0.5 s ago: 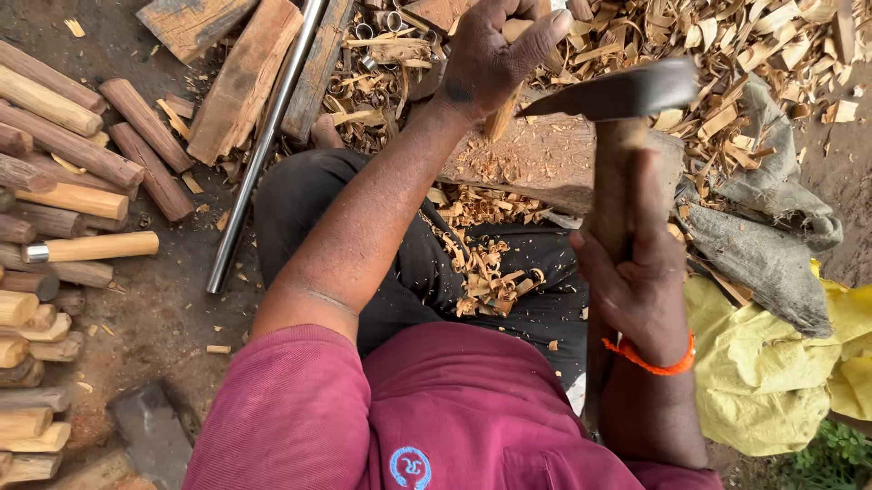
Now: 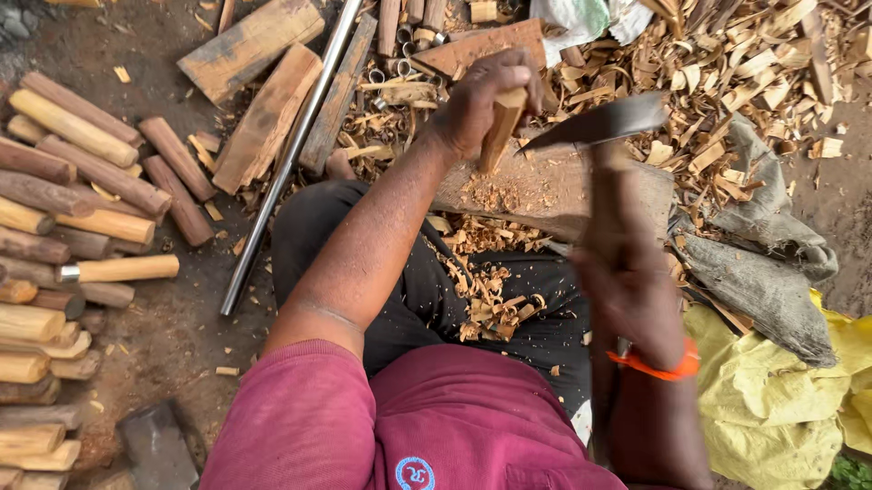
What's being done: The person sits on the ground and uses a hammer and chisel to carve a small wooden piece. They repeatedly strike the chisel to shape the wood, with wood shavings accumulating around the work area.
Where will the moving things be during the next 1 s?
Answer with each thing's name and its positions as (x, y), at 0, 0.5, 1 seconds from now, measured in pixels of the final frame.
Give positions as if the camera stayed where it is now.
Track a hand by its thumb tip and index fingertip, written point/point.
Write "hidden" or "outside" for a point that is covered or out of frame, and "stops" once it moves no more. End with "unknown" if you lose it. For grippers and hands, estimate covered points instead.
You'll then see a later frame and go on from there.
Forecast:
adze with wooden handle: (610, 184) (610, 170) (582, 184)
left hand: (519, 73)/(525, 93) (526, 90)/(527, 105) (524, 81)/(529, 97)
right hand: (582, 255)/(629, 176) (585, 251)/(648, 164) (558, 255)/(601, 173)

